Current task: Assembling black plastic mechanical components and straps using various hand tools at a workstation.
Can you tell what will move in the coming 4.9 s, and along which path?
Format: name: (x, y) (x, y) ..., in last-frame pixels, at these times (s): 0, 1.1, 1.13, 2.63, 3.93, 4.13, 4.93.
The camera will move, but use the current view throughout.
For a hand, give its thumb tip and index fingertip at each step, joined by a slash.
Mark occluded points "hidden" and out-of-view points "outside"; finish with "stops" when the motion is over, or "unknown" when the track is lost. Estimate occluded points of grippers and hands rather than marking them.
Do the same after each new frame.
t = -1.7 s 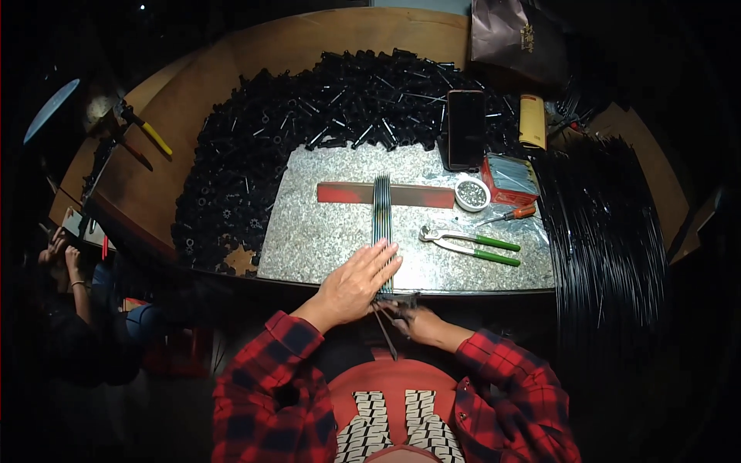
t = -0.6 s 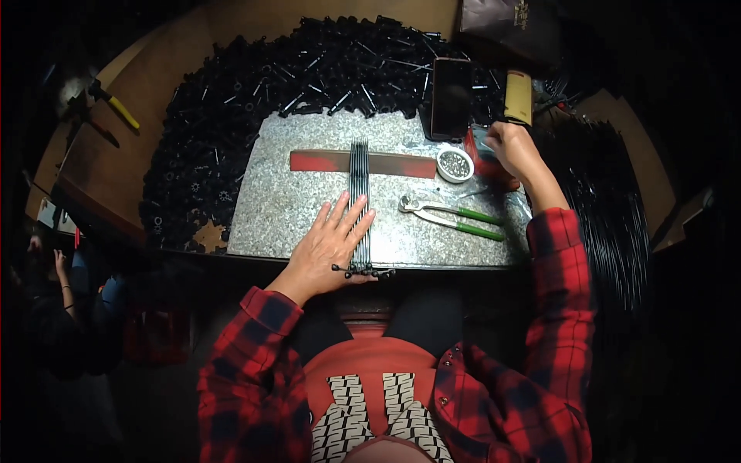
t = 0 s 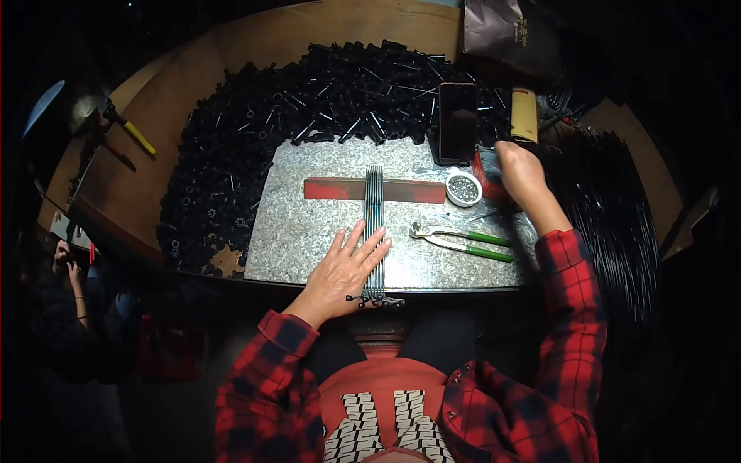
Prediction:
left hand: (374, 295)/(386, 242) (386, 301)/(379, 241) stops
right hand: (501, 160)/(498, 156) (416, 180)/(409, 177) (416, 180)/(409, 177) (411, 171)/(410, 171) (406, 175)/(402, 174) (400, 177)/(393, 171) (523, 178)/(524, 175)

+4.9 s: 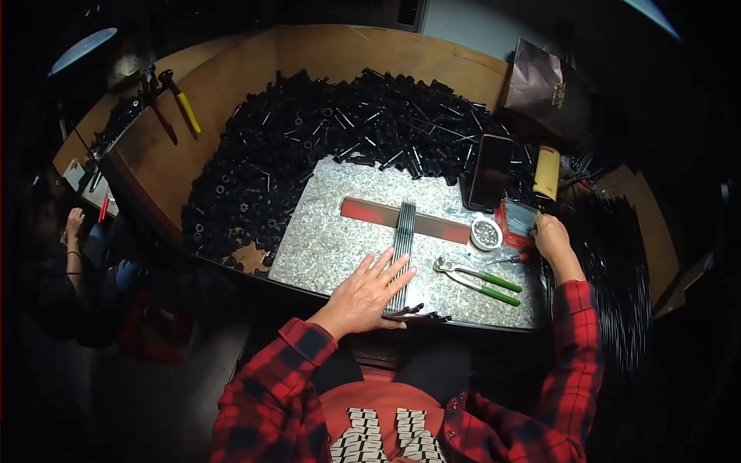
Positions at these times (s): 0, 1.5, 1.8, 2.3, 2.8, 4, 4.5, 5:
bundle of thin black rods: (402, 256) (397, 258) (397, 257) (398, 262) (400, 262) (383, 268) (416, 263) (420, 266)
left hand: (402, 326)/(411, 268) (403, 323)/(404, 268) (402, 323)/(403, 268) (402, 321)/(406, 269) (401, 326)/(410, 270) (409, 336)/(417, 272) (439, 320)/(455, 285) (442, 306)/(456, 291)
right hand: (536, 228)/(538, 226) (435, 211)/(430, 206) (430, 207)/(430, 208) (428, 209)/(422, 201) (467, 215)/(448, 191) (515, 244)/(503, 226) (496, 305)/(485, 288) (494, 309)/(479, 292)

